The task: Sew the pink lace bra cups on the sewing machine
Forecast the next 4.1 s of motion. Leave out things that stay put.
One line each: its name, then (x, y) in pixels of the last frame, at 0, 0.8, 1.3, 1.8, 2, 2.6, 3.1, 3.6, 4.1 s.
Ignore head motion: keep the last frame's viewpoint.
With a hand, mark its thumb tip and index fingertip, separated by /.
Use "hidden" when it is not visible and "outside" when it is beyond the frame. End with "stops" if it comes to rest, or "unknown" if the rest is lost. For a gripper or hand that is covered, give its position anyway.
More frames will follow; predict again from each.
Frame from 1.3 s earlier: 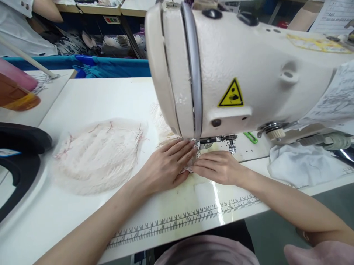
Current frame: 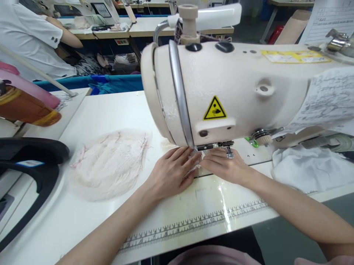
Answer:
pink lace bra cup: (180, 149) (175, 147) (175, 144) (174, 142) (172, 142) (172, 140) (172, 140) stops
left hand: (195, 170)/(202, 154) (193, 167)/(195, 160) (190, 162)/(193, 158) (192, 162)/(195, 153) (192, 162)/(197, 152) (192, 162)/(198, 151) (192, 161)/(198, 150) (193, 162)/(199, 150) (190, 162)/(196, 151)
right hand: (211, 158)/(204, 164) (204, 164)/(197, 167) (204, 161)/(196, 164) (206, 155)/(201, 156) (207, 153)/(201, 156) (204, 153)/(200, 152) (205, 147)/(199, 148) (206, 150)/(199, 148) (204, 158)/(201, 151)

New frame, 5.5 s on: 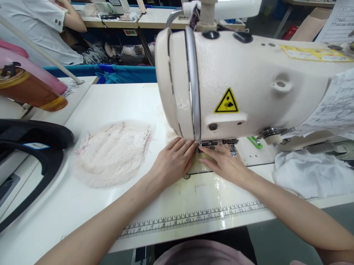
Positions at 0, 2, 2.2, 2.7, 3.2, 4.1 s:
pink lace bra cup: (114, 152) (114, 152) (114, 149) (128, 146) (147, 198) (189, 171)
left hand: (194, 155)/(197, 145) (192, 263)/(207, 232) (143, 154)/(148, 154) (115, 144)/(119, 144) (136, 174)/(134, 170) (200, 162)/(204, 149)
right hand: (201, 159)/(199, 147) (211, 155)/(212, 153) (212, 154)/(212, 152) (213, 153)/(211, 152) (216, 148)/(212, 148) (214, 152)/(203, 146)

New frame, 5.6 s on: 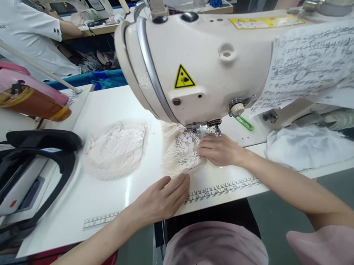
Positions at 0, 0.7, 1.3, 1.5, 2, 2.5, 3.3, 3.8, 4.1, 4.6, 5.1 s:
pink lace bra cup: (183, 151) (181, 147) (179, 144) (176, 144) (174, 142) (176, 141) (174, 140) (173, 137) (174, 136) (174, 134) (172, 133)
left hand: (185, 190)/(190, 185) (175, 167)/(179, 162) (196, 161)/(194, 162) (194, 161)/(194, 158) (186, 154)/(191, 157) (195, 161)/(195, 149) (193, 158)/(193, 148) (182, 152)/(188, 145) (180, 149)/(187, 142) (184, 150)/(192, 137) (190, 150)/(195, 138)
right hand: (208, 148)/(203, 155) (201, 162)/(200, 155) (201, 153)/(199, 152) (202, 153)/(200, 153) (200, 152)/(197, 155) (200, 151)/(197, 154) (199, 148)/(195, 151) (196, 149)/(191, 151) (198, 146)/(191, 149) (199, 142)/(194, 145) (202, 139)/(197, 140)

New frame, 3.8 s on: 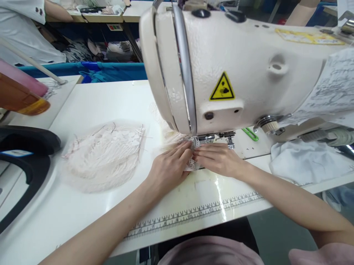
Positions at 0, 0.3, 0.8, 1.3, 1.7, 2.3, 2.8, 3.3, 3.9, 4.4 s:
pink lace bra cup: (180, 146) (181, 144) (181, 143) (179, 142) (179, 140) (177, 139) (177, 138) stops
left hand: (186, 162)/(192, 153) (184, 159)/(192, 150) (188, 159)/(197, 145) (194, 160)/(200, 147) (194, 159)/(200, 146) (190, 156)/(194, 154) (188, 157)/(194, 149) (191, 156)/(195, 144) (194, 158)/(198, 144) (188, 159)/(196, 148)
right hand: (201, 158)/(194, 160) (203, 156)/(195, 158) (205, 152)/(199, 154) (208, 148)/(202, 149) (210, 145)/(202, 145) (201, 155)/(195, 156) (203, 152)/(199, 154) (208, 150)/(200, 152) (209, 146)/(205, 144) (208, 150)/(197, 151)

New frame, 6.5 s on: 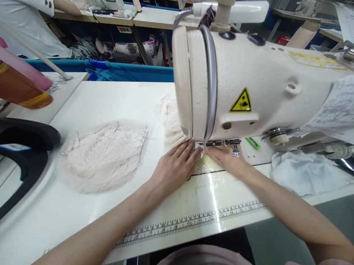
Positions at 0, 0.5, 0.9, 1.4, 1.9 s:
right hand: (210, 148)/(206, 152) (207, 152)/(204, 150) (206, 159)/(203, 152) (203, 161)/(200, 150) (204, 157)/(202, 148)

